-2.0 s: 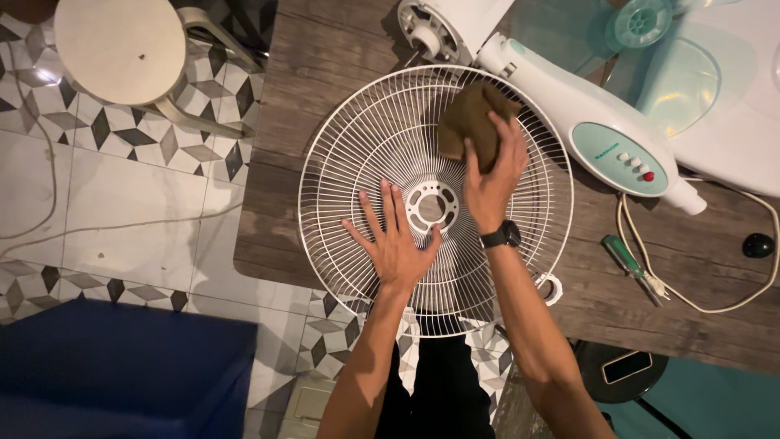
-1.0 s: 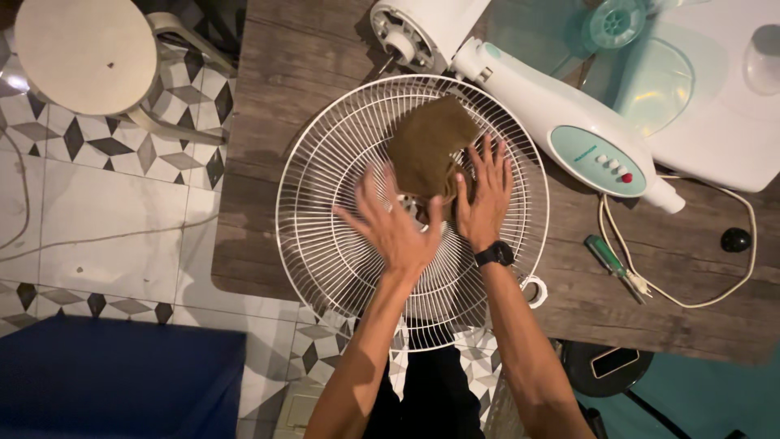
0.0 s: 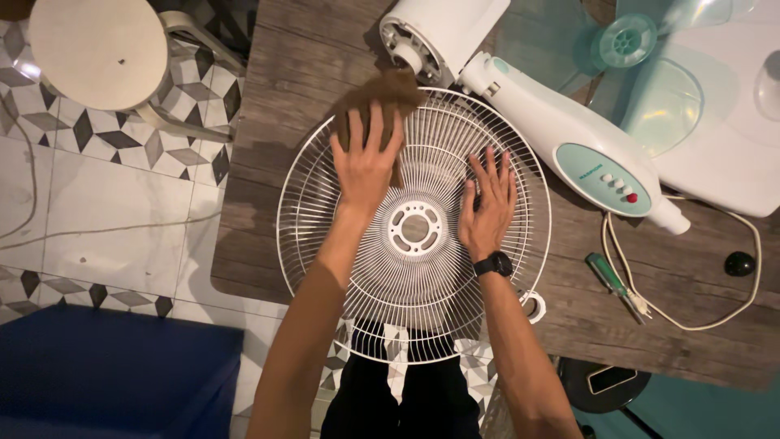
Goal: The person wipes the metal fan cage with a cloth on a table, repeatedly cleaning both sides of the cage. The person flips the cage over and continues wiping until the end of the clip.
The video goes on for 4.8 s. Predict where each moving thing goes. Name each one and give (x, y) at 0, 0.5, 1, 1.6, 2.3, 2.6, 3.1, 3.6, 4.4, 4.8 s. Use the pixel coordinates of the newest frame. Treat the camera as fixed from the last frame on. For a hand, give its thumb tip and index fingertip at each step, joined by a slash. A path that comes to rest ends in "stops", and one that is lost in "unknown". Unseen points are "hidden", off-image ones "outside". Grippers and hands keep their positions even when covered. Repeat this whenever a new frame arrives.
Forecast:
brown cloth: (380, 112) (383, 122) (371, 108) (361, 114) (368, 157) (370, 162) (378, 149) (371, 189) (339, 140) (384, 195)
left hand: (391, 138)/(396, 106) (408, 142)/(399, 102) (389, 131)/(384, 99) (384, 143)/(376, 111) (386, 192)/(377, 147) (386, 212)/(371, 156) (397, 186)/(373, 140) (388, 199)/(366, 168) (368, 181)/(333, 136) (405, 222)/(384, 182)
right hand: (470, 180)/(472, 155) (442, 187)/(472, 153) (425, 199)/(475, 146) (422, 198)/(476, 145) (422, 200)/(473, 145) (422, 200)/(475, 145) (422, 199)/(474, 144) (423, 199)/(475, 146) (427, 193)/(486, 153) (431, 193)/(490, 156)

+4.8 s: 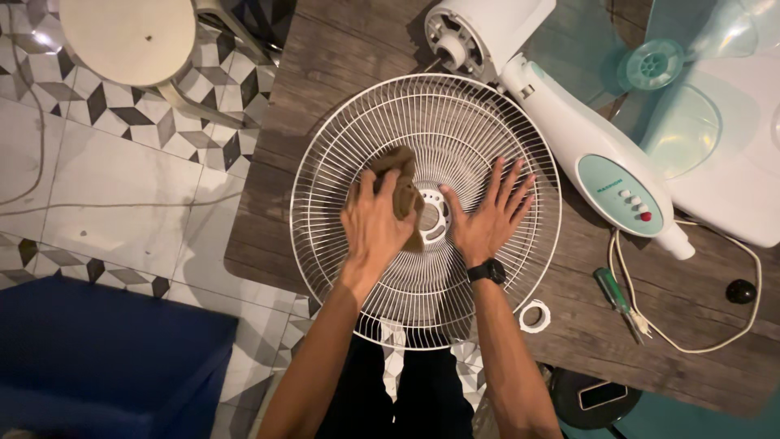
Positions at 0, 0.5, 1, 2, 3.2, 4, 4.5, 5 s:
brown cloth: (394, 185) (393, 161) (385, 122) (373, 76) (372, 141) (385, 156) (378, 153) (368, 174)
white wire fan cage: (425, 213) (423, 206) (428, 206) (420, 202) stops
left hand: (412, 214)/(395, 172) (411, 192)/(392, 149) (395, 165)/(391, 109) (391, 130)/(383, 72) (392, 166)/(369, 128) (404, 170)/(379, 131) (399, 172)/(370, 136) (390, 198)/(360, 160)
right hand: (441, 188)/(503, 157) (445, 185)/(508, 164) (458, 184)/(500, 158) (431, 170)/(455, 133) (430, 170)/(457, 134) stops

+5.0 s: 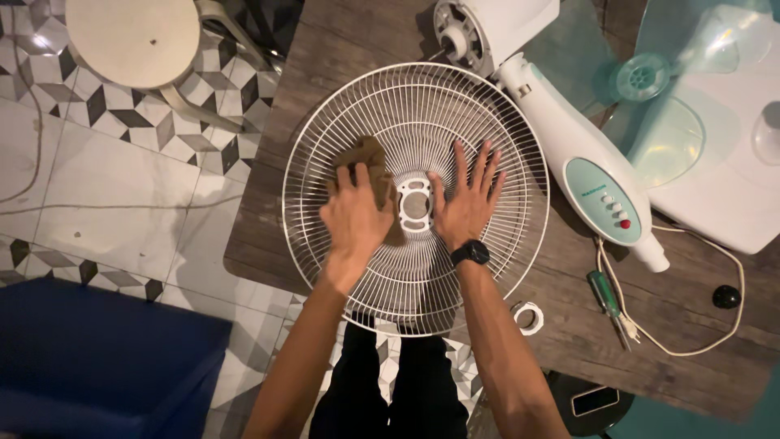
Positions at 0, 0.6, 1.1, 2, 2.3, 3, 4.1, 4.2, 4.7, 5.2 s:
brown cloth: (367, 177) (369, 166) (362, 184) (359, 152) (380, 180) (368, 129) (397, 181) (398, 199) (392, 188) (393, 176)
left hand: (388, 201)/(360, 164) (387, 180)/(356, 147) (382, 196)/(353, 167) (377, 186)/(355, 144) (387, 211)/(376, 165) (378, 172)/(374, 119) (400, 212)/(397, 171) (403, 235)/(402, 190) (398, 229)/(391, 178) (402, 214)/(393, 166)

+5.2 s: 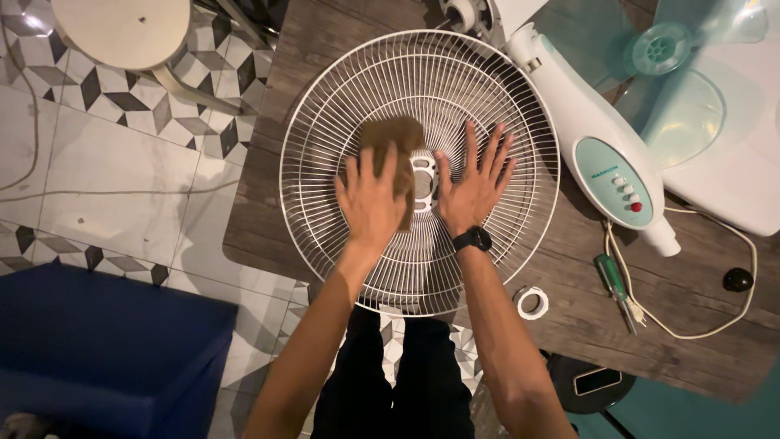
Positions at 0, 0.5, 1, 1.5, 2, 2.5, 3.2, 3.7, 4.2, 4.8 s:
brown cloth: (391, 156) (408, 165) (423, 178) (423, 191) (422, 195) (418, 200) (412, 213) (412, 213) (407, 231) (485, 161)
left hand: (402, 196)/(391, 146) (419, 197)/(409, 159) (429, 213)/(425, 177) (429, 219)/(425, 185) (427, 230)/(426, 191) (422, 236)/(419, 196) (417, 165)/(400, 134) (396, 143)/(395, 103) stops
right hand: (438, 153)/(473, 122) (457, 150)/(471, 122) (466, 151)/(474, 127) (468, 150)/(474, 125) (468, 151)/(474, 127) (468, 149)/(474, 124) (468, 148)/(476, 127) (434, 195)/(457, 141) (410, 245)/(414, 207) (463, 170)/(500, 148)

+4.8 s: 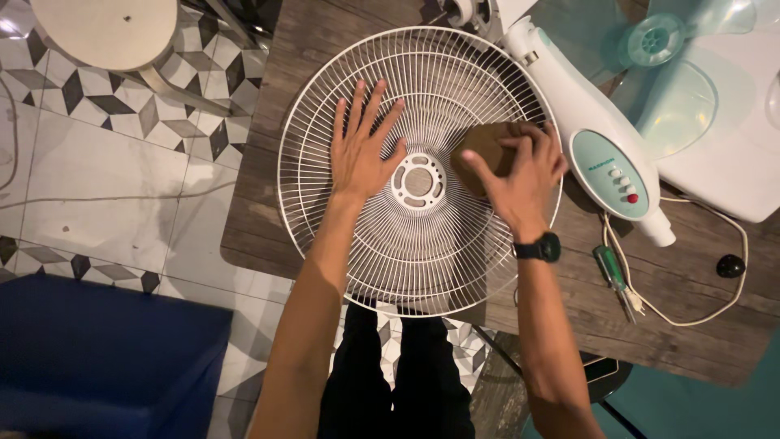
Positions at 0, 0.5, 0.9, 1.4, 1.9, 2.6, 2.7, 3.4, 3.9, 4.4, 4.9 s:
brown cloth: (490, 156) (486, 163) (474, 168) (486, 171) (508, 168) (465, 203) (469, 203) (493, 198) (456, 235) (432, 270) (412, 291)
right hand: (468, 166)/(505, 143) (474, 185)/(490, 138) (458, 190)/(466, 153) (467, 192)/(485, 155) (491, 187)/(509, 149) (452, 227)/(458, 189) (460, 229)/(462, 190) (477, 215)/(490, 178) (436, 256)/(458, 217) (433, 297)/(424, 257) (420, 320)/(402, 281)

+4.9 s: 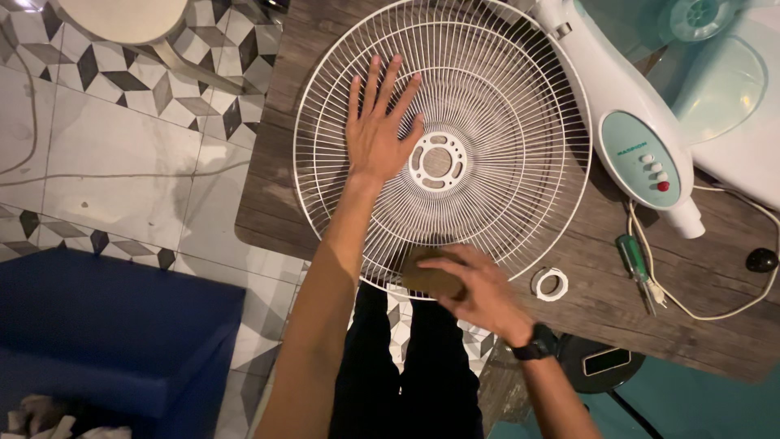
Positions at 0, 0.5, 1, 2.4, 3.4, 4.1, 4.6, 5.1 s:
brown cloth: (430, 272) (408, 267) (545, 128) (511, 108) (517, 73) (487, 78) (475, 87) (488, 93)
right hand: (437, 301)/(421, 262) (415, 294)/(396, 260) (532, 157)/(547, 109) (497, 138)/(512, 96) (502, 105)/(516, 70) (479, 107)/(481, 74) (470, 123)/(490, 76) (467, 130)/(516, 85)

